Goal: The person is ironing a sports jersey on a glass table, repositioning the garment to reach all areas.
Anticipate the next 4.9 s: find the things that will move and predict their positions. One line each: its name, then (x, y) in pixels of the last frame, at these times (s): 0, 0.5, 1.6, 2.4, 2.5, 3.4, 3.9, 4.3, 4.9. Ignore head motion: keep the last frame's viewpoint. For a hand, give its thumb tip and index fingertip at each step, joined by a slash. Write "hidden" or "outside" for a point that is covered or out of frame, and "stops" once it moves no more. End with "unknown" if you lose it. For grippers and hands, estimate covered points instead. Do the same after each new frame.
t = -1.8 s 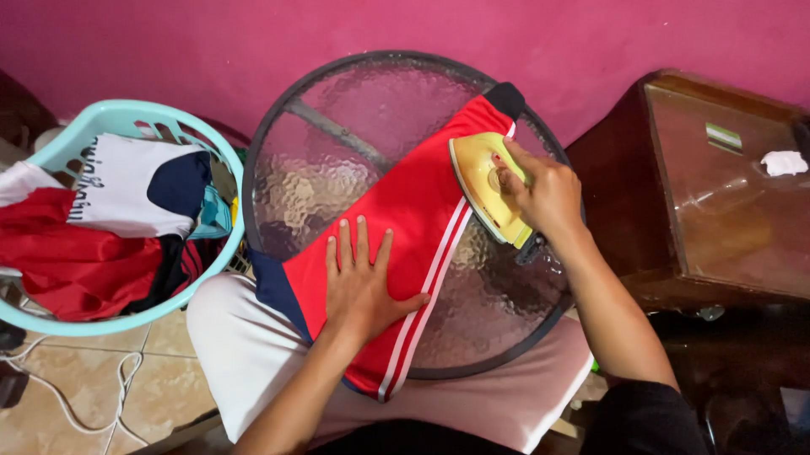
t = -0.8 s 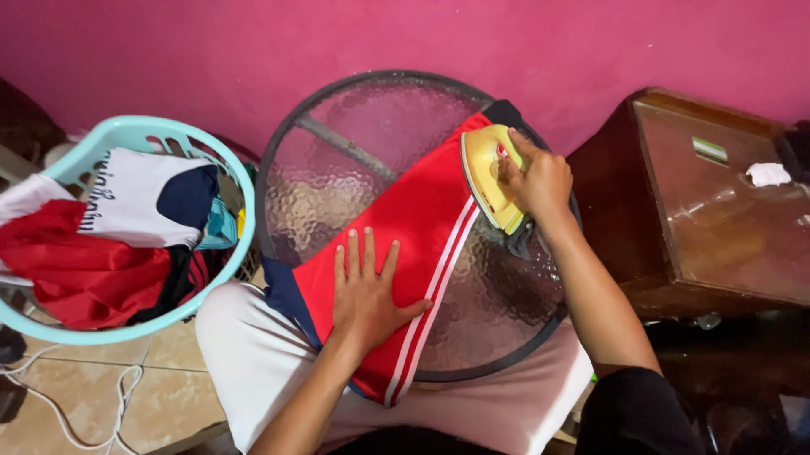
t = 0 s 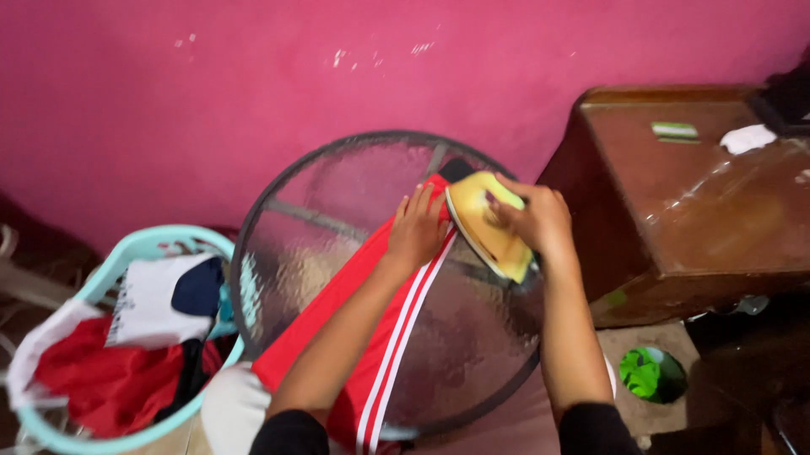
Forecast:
yellow clothes iron: (489, 225) (471, 179) (465, 181) (455, 172) (457, 174) (489, 145) (502, 179) (506, 184) (506, 184)
navy and red sports jersey: (361, 316) (359, 313) (359, 313) (359, 313) (359, 313) (349, 318) (361, 326) (364, 324) (366, 379)
left hand: (446, 224)/(445, 190) (445, 236)/(456, 212) (455, 235)/(451, 209) (449, 235)/(445, 211) (448, 232)/(443, 210) (421, 210)/(414, 202) (415, 207)/(405, 195) (427, 219)/(416, 189) (412, 387)/(413, 356)
right hand: (498, 206)/(499, 176) (485, 172)/(475, 150) (484, 173)/(471, 141) (466, 164)/(457, 132) (468, 167)/(459, 133) (496, 166)/(524, 150) (493, 217)/(512, 194) (411, 371)/(419, 361) (437, 324)/(444, 310)

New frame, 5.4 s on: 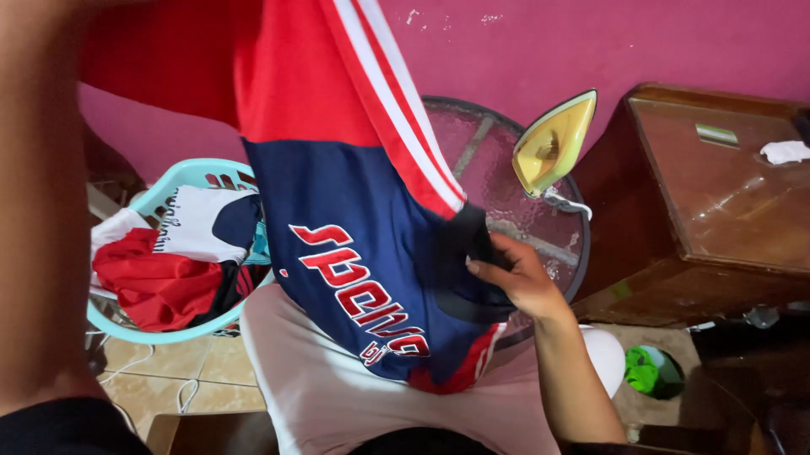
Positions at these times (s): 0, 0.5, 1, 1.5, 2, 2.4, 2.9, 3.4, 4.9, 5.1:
navy and red sports jersey: (354, 221) (350, 228) (374, 284) (344, 115) outside (368, 209) (363, 227) (381, 215) (384, 207) (384, 207)
left hand: (382, 94)/(393, 62) (480, 139)/(453, 76) (432, 210)/(414, 206) (281, 19)/outside (140, 74)/(195, 26) (379, 299)/(367, 258) (445, 321)/(439, 266) (455, 291)/(434, 244) (437, 311)/(410, 265) (439, 314)/(409, 261)
right hand: (466, 267)/(464, 247) (458, 368)/(433, 310) (409, 282)/(409, 227) (470, 16)/(472, 18) outside/(662, 17) (394, 286)/(409, 296) (438, 217)/(440, 193) (460, 188)/(476, 166) (571, 132)/(583, 137) (549, 153)/(575, 140)

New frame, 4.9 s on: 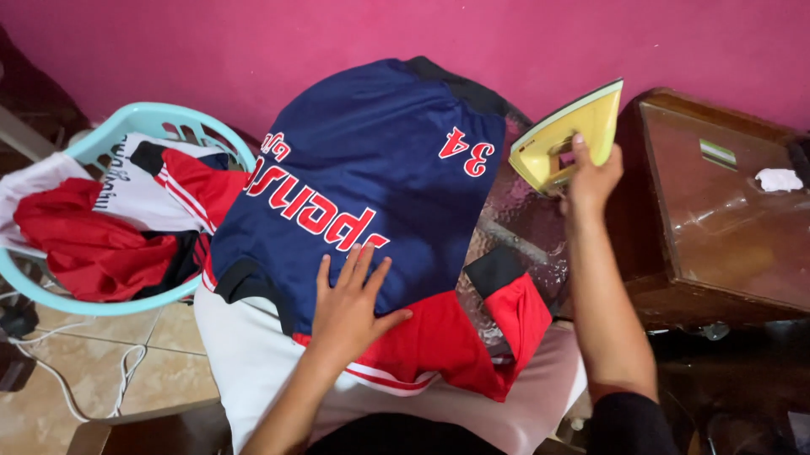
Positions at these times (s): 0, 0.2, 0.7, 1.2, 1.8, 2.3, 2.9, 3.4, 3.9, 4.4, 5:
yellow clothes iron: (567, 142) (564, 158) (414, 225) (441, 170) (437, 152) (424, 212) (379, 271) (411, 250) (432, 246) (453, 189) (469, 201)
left hand: (413, 316)/(388, 262) (415, 320)/(386, 257) (402, 313)/(381, 287) (406, 299)/(377, 239) (407, 300)/(366, 236) (356, 169)/(345, 138) (364, 179)/(345, 139) (363, 182)/(347, 141) (363, 181)/(348, 140) (354, 189)/(349, 164) (445, 361)/(455, 321)
right hand: (579, 133)/(590, 140) (555, 156)/(585, 145) (400, 204)/(403, 165) (417, 155)/(452, 135) (411, 135)/(445, 116) (387, 225)/(420, 206) (329, 323)/(340, 284) (364, 267)/(398, 234) (392, 226)/(443, 221) (429, 156)/(463, 154) (467, 153)/(488, 157)

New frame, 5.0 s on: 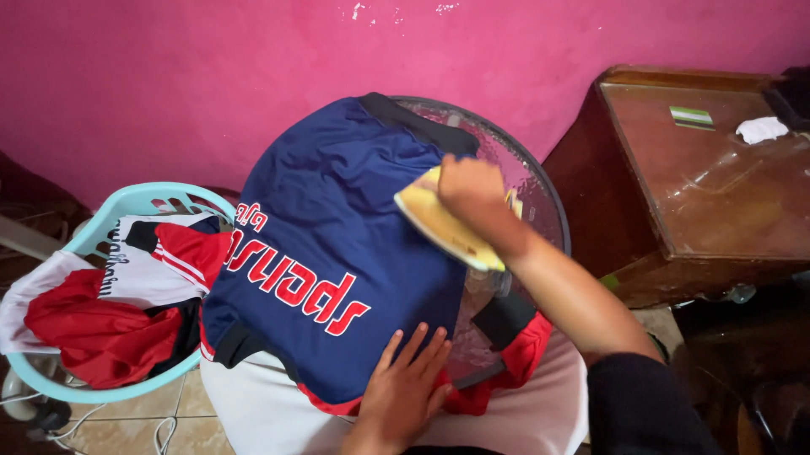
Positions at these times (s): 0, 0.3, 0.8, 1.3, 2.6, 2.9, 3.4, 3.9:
yellow clothes iron: (452, 217) (437, 214) (432, 229) (424, 198) (484, 206) (498, 187) (498, 186) (485, 184)
left hand: (449, 387)/(451, 343) (441, 324)/(434, 283) (456, 344)/(450, 291) (449, 345)/(454, 290) (440, 340)/(429, 286) (439, 350)/(430, 293) (442, 351)/(426, 289) (416, 324)/(389, 260)
right hand: (434, 175)/(455, 174) (408, 217)/(423, 169) (449, 255)/(449, 200) (467, 137)/(487, 110) (471, 219)/(493, 169) (501, 192)/(508, 165) (504, 196)/(509, 165) (500, 191)/(502, 161)

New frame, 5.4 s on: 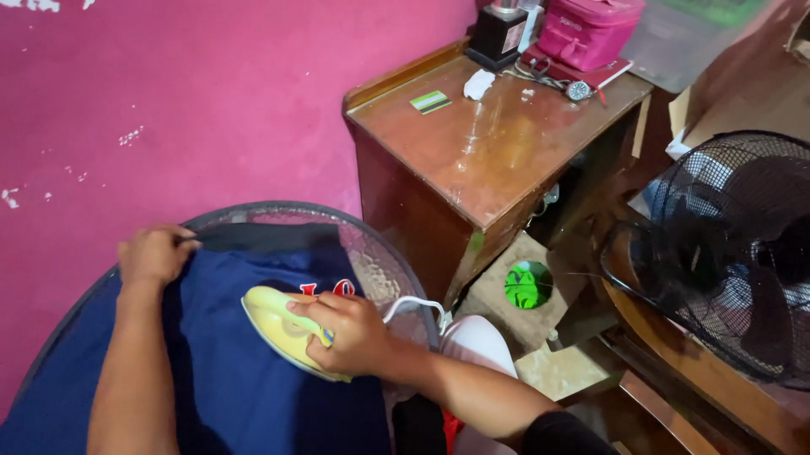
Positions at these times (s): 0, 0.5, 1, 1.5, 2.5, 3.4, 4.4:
yellow clothes iron: (296, 330) (290, 311) (291, 327) (288, 309) (264, 304) (284, 321) (327, 367)
navy and red sports jersey: (221, 367) (209, 430) stops
left hand: (197, 241)/(192, 237) (215, 353)/(184, 338) (236, 404)/(183, 366) (246, 376)/(191, 361) (252, 395)/(183, 367) (258, 402)/(187, 372) (259, 306)/(215, 282)
right hand: (314, 335)/(290, 306) (302, 308)/(285, 277) (293, 323)/(284, 293) (292, 310)/(284, 284) (275, 302)/(257, 274) (296, 322)/(284, 291) (339, 365)/(339, 337)

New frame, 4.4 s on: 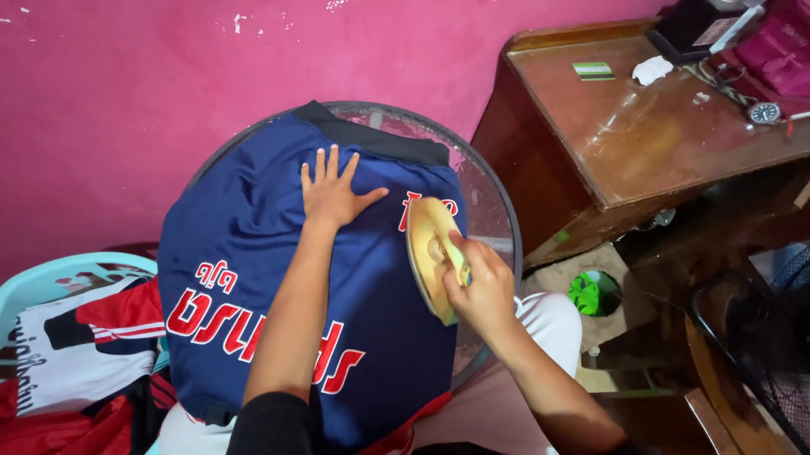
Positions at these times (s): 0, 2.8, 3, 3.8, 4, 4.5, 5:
yellow clothes iron: (437, 258) (662, 112) stops
navy and red sports jersey: (316, 272) (324, 290) (305, 318) (334, 233) (327, 221) (340, 275) (334, 307)
right hand: (446, 261)/(455, 238) (431, 181)/(443, 170) (484, 189)/(497, 181) (458, 190)/(480, 144) (445, 258)/(438, 206) (489, 342)/(497, 330) (438, 410)/(445, 394)

